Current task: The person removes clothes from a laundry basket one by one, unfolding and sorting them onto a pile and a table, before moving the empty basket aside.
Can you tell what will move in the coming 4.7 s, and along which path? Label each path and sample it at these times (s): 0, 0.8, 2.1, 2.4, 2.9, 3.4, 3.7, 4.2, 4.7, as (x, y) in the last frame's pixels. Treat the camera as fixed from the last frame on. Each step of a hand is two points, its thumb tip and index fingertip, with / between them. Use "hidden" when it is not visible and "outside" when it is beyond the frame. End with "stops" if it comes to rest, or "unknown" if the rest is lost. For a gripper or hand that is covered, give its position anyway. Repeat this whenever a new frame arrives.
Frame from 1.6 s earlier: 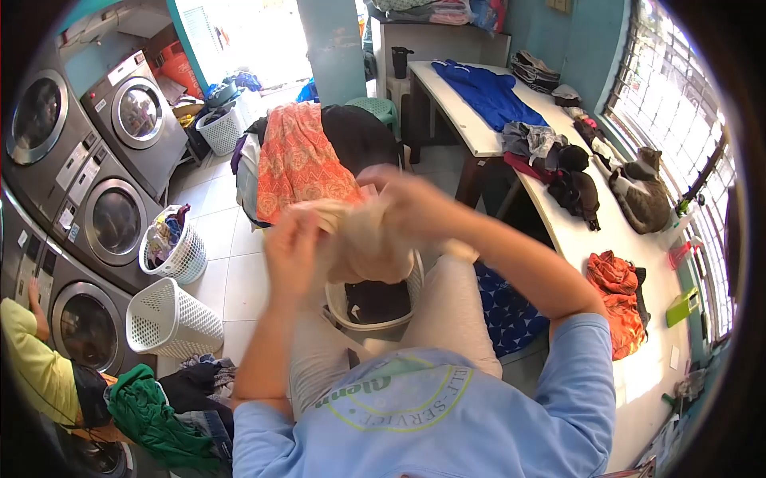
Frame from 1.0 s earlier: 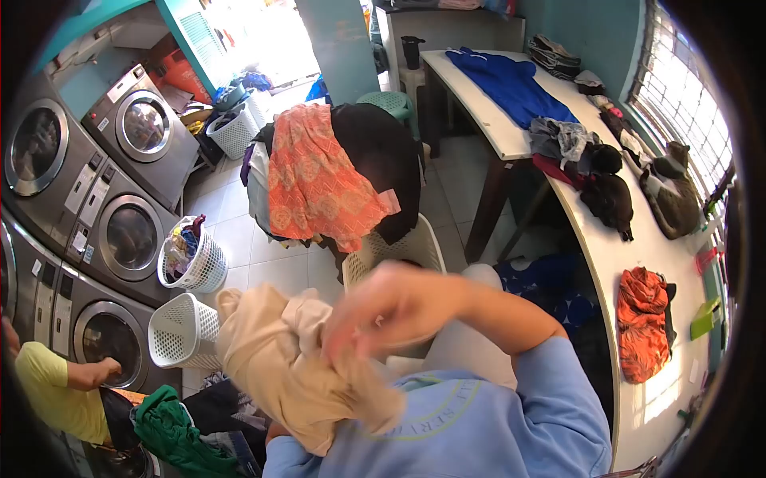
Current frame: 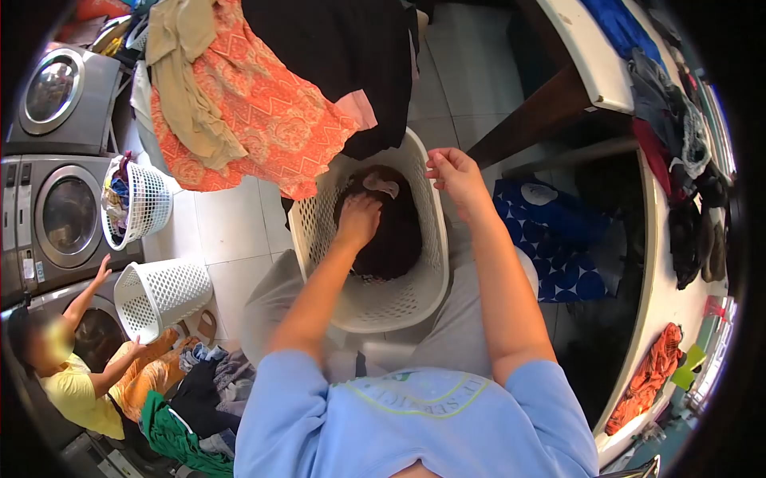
dark purple garment: (389, 239) (389, 235) (446, 236) (445, 253) (451, 207) (461, 212) (482, 221) (454, 194) (395, 229)
white ribbed garment: hidden hidden (382, 151) (365, 191) (291, 263) (310, 201) (281, 34) stops
left hand: (374, 219)/(374, 200) (375, 263)/(371, 248) (324, 287)/(337, 281) (324, 235)/(330, 222) (295, 278)/(293, 266) (199, 138)/(212, 133) (308, 142)/(280, 66) (308, 227)/(331, 206) (271, 300)/(269, 288)
right hand: (436, 155)/(429, 157) (421, 191)/(419, 173) (396, 231)/(384, 196) (392, 250)/(367, 224) (420, 189)/(413, 175) (428, 192)/(429, 186) (431, 234)/(436, 209) (503, 170)/(515, 133) (475, 178)/(479, 152)

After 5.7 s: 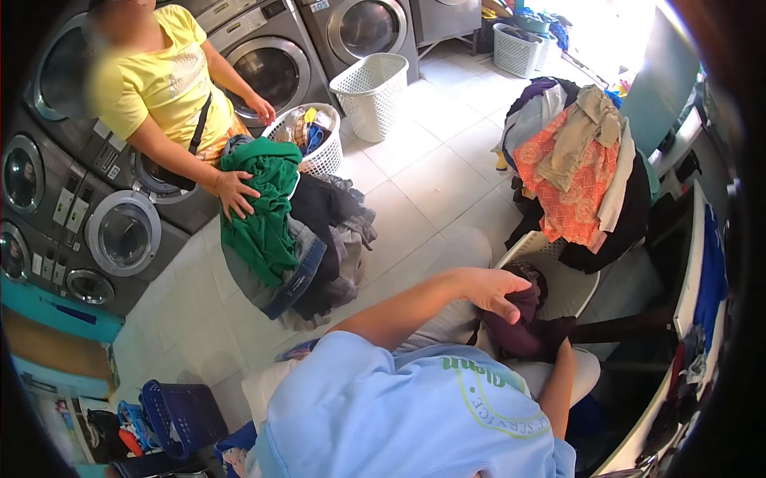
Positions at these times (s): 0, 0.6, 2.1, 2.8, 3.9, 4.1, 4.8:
dark purple garment: (527, 329) (537, 309) (550, 336) (618, 288) (604, 348) (603, 339) (585, 298)
left hand: (516, 318)/(532, 306) (538, 258)/(546, 257) (636, 62)/(610, 28) (569, 309)/(574, 257) (476, 194)/(453, 148) (516, 284)/(527, 240) (507, 205)/(519, 181)
right hand: (564, 316)/(565, 316) (582, 326)/(585, 327) (586, 323)/(578, 315) (682, 302)/(668, 268) (672, 355)/(669, 328) (659, 347)/(652, 318) (648, 342)/(652, 328)

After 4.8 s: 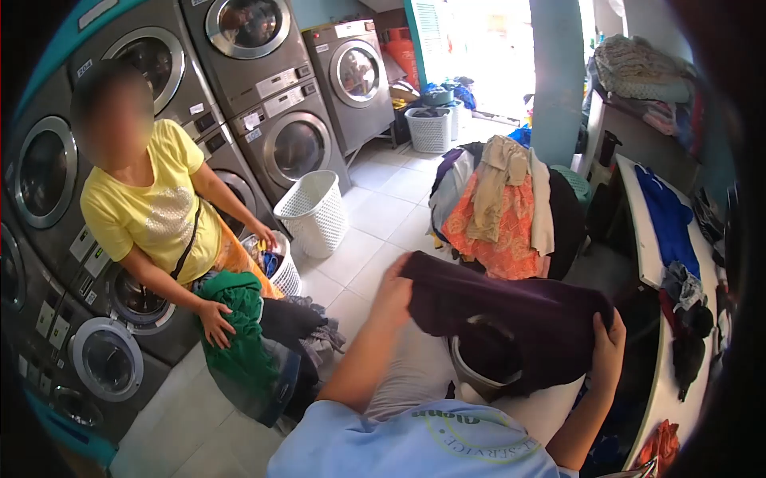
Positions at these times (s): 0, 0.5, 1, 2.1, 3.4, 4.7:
dark purple garment: (515, 314) (518, 328) (528, 282) (587, 313) (542, 294) (396, 288)
left hand: (423, 275)/(427, 255) (397, 290)/(405, 279) (387, 267)/(394, 254) (402, 265)/(413, 261) (448, 347)/(460, 325) (486, 153)/(454, 122)
right hand: (597, 314)/(596, 302) (605, 322)/(605, 315) (640, 282)/(635, 258) (693, 264)/(688, 251) (566, 252)/(565, 243) (556, 358)/(566, 354)

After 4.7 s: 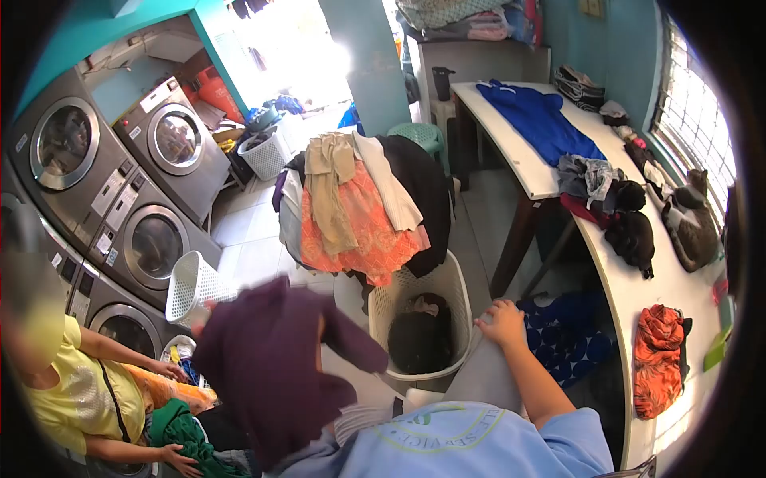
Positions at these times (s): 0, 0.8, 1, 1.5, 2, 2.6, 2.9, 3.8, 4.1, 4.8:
dark purple garment: (275, 364) (334, 192) stops
left hand: (260, 204)/(211, 194) (394, 340)/(387, 317) (300, 349)/(269, 347) (235, 416)/(217, 435) (230, 427)/(215, 439) (236, 420)/(218, 433) (290, 375)/(273, 376) (336, 351)/(319, 346) (338, 345)/(326, 344) (404, 343)/(404, 341)
right hand: (480, 326)/(489, 314) (486, 302)/(495, 303) (478, 306)/(488, 303) (482, 306)/(491, 304) (485, 306)/(494, 303) (491, 305)/(499, 303) (490, 308)/(499, 305) (487, 311)/(497, 304) (473, 303)/(485, 300) (461, 287)/(468, 290)

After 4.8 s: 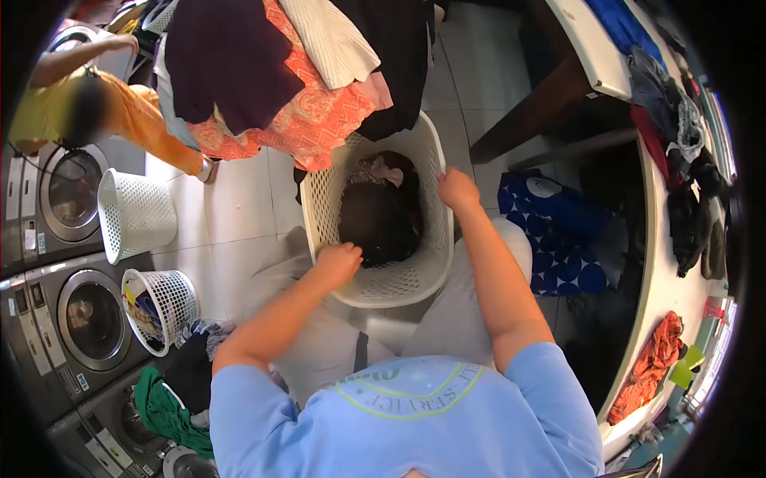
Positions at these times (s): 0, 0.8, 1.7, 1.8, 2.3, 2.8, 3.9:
black sheer striped garment: (375, 223) (395, 230) (369, 207) (350, 206) (398, 218) (428, 215) (392, 402)
left hand: (356, 257)/(355, 251) (388, 220)/(393, 217) (251, 247)/(252, 224) (225, 247)/(222, 223) (374, 256)/(388, 224) (431, 286)/(428, 247) (369, 435)/(370, 393)
right hand: (439, 175)/(449, 176) (436, 169)/(443, 167) (459, 170)/(452, 153) (473, 159)/(472, 139) (385, 232)/(383, 190) (497, 158)/(443, 166) (427, 196)/(439, 193)

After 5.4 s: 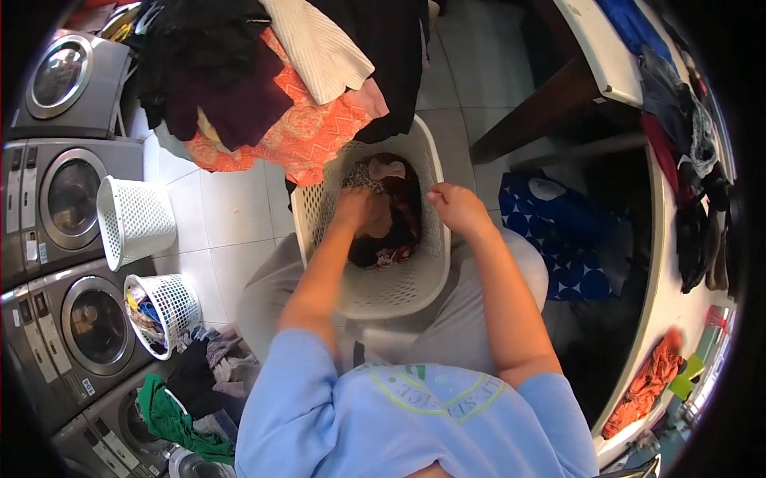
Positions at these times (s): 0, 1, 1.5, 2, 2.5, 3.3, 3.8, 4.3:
tan underwear: (375, 217) (419, 251) (442, 207) (429, 230) hidden hidden hidden hidden
black underwear: (377, 245) (377, 245) (386, 236) (401, 273) (386, 330) outside outside outside
left hand: (370, 202)/(370, 193) (399, 219)/(397, 222) (382, 249)/(369, 226) (401, 285)/(397, 271) (339, 359)/(356, 330) outside outside outside
right hand: (431, 194)/(435, 191) (403, 204)/(397, 193) (426, 188)/(424, 185) (419, 213)/(403, 210) unknown

